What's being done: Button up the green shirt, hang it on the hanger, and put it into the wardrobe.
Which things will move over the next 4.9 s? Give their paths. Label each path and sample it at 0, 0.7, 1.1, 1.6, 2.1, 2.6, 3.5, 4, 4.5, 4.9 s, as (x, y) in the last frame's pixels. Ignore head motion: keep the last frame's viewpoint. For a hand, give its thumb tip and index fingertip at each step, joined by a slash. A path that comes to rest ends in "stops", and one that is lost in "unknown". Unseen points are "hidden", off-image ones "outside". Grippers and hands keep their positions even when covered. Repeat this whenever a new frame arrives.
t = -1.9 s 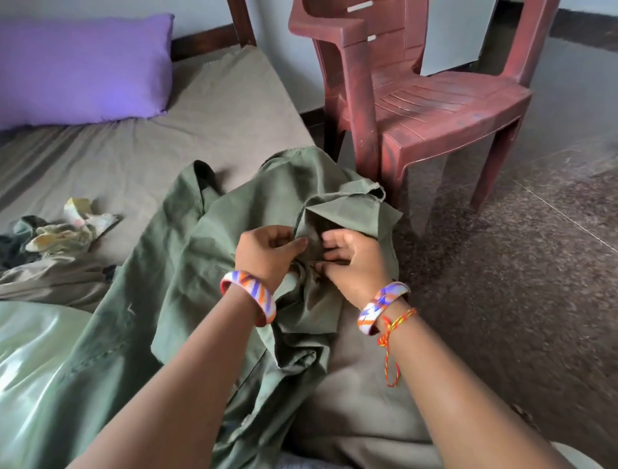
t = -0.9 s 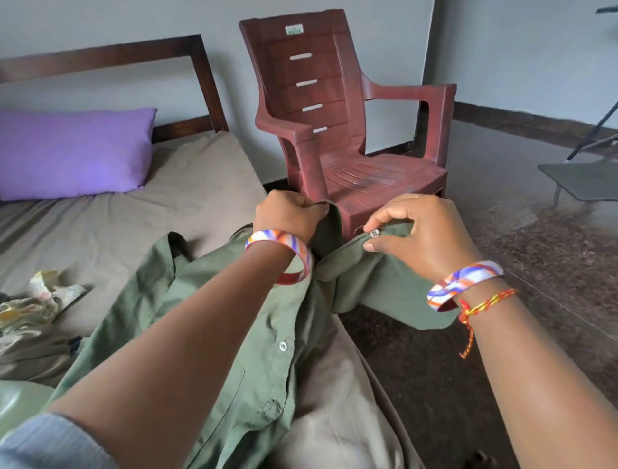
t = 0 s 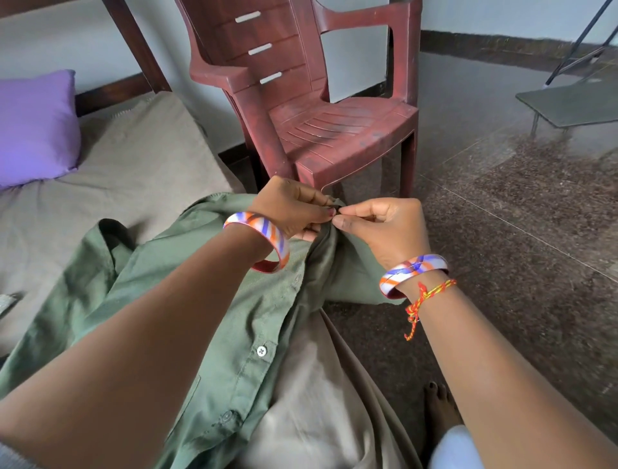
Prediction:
green button-up shirt: (241, 319) (203, 310) (187, 301) (186, 302) (181, 302) (175, 303) (175, 300) (175, 310) (180, 360) (168, 339)
left hand: (330, 214)/(335, 212) (312, 240)/(312, 238) (309, 230)/(317, 232) (324, 236)/(317, 226) (292, 224)/(280, 255) (300, 231)/(307, 242) (305, 263)/(304, 260) (297, 272)/(297, 274) (288, 308)/(294, 311) (279, 255)/(270, 277)
right hand: (333, 219)/(336, 208) (318, 237)/(326, 219) (325, 231)/(343, 217) (318, 239)/(336, 222) (308, 245)/(331, 230) (305, 245)/(329, 225) (316, 259)/(325, 242) (306, 259)/(297, 260) (307, 294)/(301, 293) (305, 269)/(292, 266)

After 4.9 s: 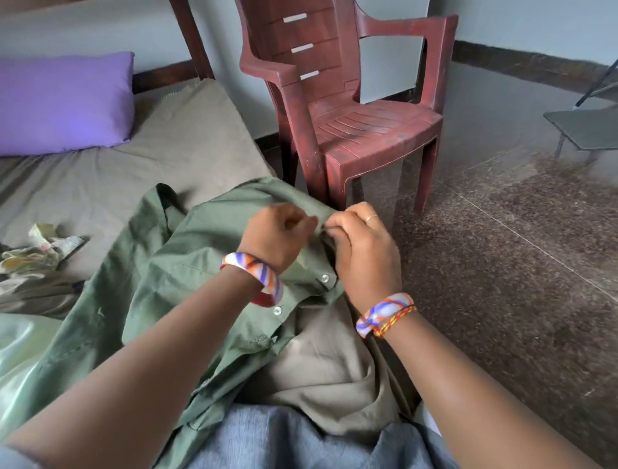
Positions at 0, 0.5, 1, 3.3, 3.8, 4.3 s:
green button-up shirt: (203, 290) (198, 319) (198, 319) (198, 319) (201, 317) (200, 267)
green plastic hanger: hidden hidden hidden (37, 335) outside outside
left hand: (320, 213)/(309, 232) outside outside outside outside outside
right hand: (337, 228)/(327, 225) (78, 369)/(53, 360) outside (13, 393)/(23, 403) outside/(12, 333) (103, 441)/(68, 414)

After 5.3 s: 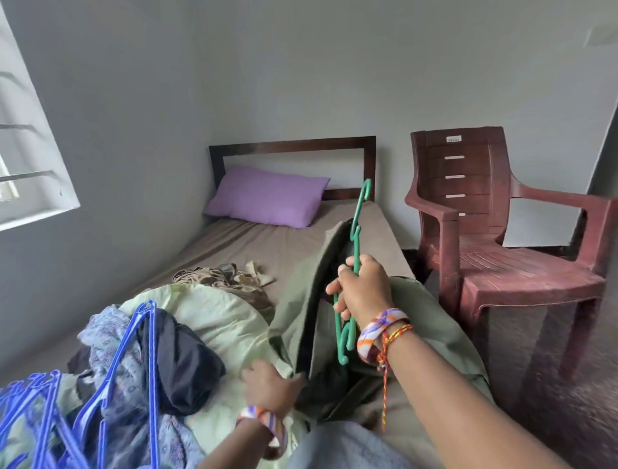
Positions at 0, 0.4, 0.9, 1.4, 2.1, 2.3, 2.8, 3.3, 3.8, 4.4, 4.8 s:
green button-up shirt: (372, 334) (373, 332) (381, 342) (382, 349) (360, 362) (355, 360) (336, 369) (332, 370) (339, 369) (324, 368) (329, 366)
green plastic hanger: (354, 259) (389, 270) (350, 311) (333, 340) (279, 326) (260, 335) (205, 364) (180, 384) (162, 386) stops
left hand: (304, 374)/(276, 374) (375, 387)/(358, 393) (294, 262)/(272, 297) (418, 306)/(378, 299) (261, 277)/(268, 285) (239, 285)/(253, 289) (166, 330)/(182, 331) (129, 347)/(107, 355) (245, 317)/(244, 316) (233, 335)/(234, 331) (231, 336)/(232, 331)
right hand: (346, 267)/(345, 262) (376, 300)/(378, 298) (301, 398)/(307, 385) (266, 382)/(271, 375) (287, 297)/(297, 279) (284, 319)/(280, 310) (324, 340)/(334, 329) (380, 363)/(388, 371) (273, 391)/(260, 374) (220, 378)/(215, 369) (236, 375)/(218, 362)

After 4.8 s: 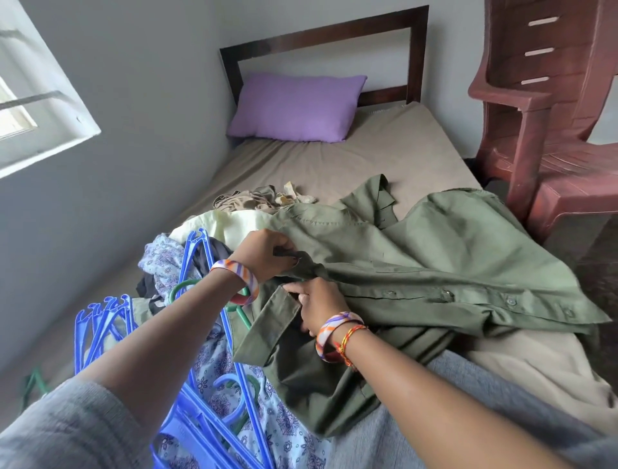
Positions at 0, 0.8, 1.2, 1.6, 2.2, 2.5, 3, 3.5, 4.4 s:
green button-up shirt: (401, 285) (401, 286) (408, 289) (417, 285) (430, 269) (415, 280) (414, 280) (426, 149) outside
green plastic hanger: (241, 313) (241, 313) (241, 313) (211, 282) (215, 233) (281, 269) (320, 247) (410, 20) hidden
left hand: (291, 258)/(291, 253) (296, 269)/(302, 262) (311, 267)/(307, 259) (304, 247)/(303, 254) (308, 218)/(314, 217) (284, 184)/(272, 180) (278, 179)/(288, 195) outside unknown
right hand: (301, 296)/(280, 284) (298, 277)/(314, 267) (312, 275)/(322, 263) (315, 246)/(303, 242) (318, 231)/(310, 220) (333, 219)/(343, 224) (358, 215)/(369, 216) (459, 106)/(476, 105) unknown

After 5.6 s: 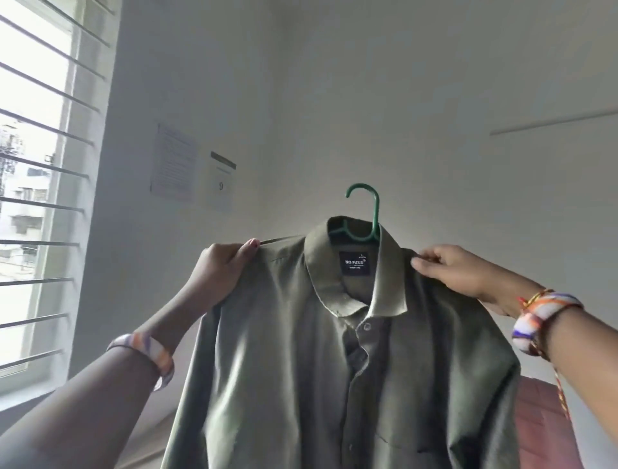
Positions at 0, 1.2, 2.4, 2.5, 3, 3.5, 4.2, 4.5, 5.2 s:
green button-up shirt: (348, 372) (434, 423) hidden hidden hidden hidden hidden hidden hidden
green plastic hanger: (357, 235) (448, 246) hidden hidden hidden hidden hidden hidden hidden
left hand: (255, 238)/(242, 271) (387, 251)/(381, 249) outside unknown
right hand: (406, 258)/(406, 267) outside unknown

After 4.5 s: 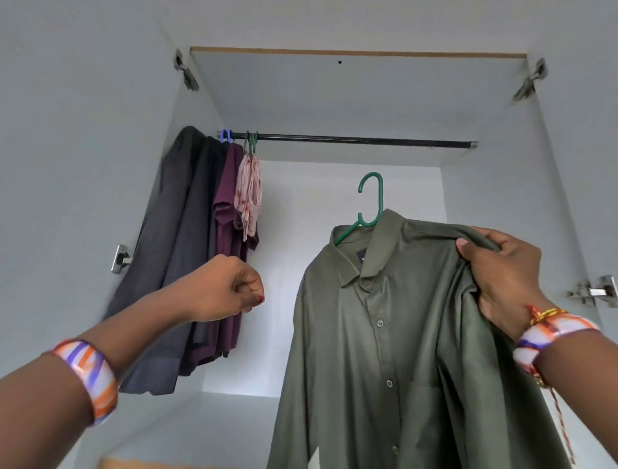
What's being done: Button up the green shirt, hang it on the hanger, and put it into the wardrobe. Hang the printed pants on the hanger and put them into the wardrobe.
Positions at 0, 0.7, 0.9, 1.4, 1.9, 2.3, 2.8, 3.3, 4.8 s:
green button-up shirt: (396, 358) (346, 271) (328, 236) (305, 205) (311, 212) (290, 215) (241, 215) (251, 217) hidden
green plastic hanger: (366, 224) (328, 178) (311, 153) (303, 134) (296, 147) (285, 146) (256, 151) (260, 162) hidden
left hand: (261, 295)/(254, 308) (271, 244)/(266, 247) (260, 178)/(251, 180) (275, 151)/(270, 152) (270, 160)/(265, 162) (253, 162)/(247, 164) (231, 168)/(226, 172) (201, 191)/(200, 194) unknown
right hand: (449, 240)/(454, 229) (370, 174)/(369, 165) (345, 147)/(343, 139) (316, 144)/(317, 138) (303, 159)/(303, 157) (277, 158)/(279, 156) (241, 155)/(244, 157) (209, 184)/(201, 179) unknown

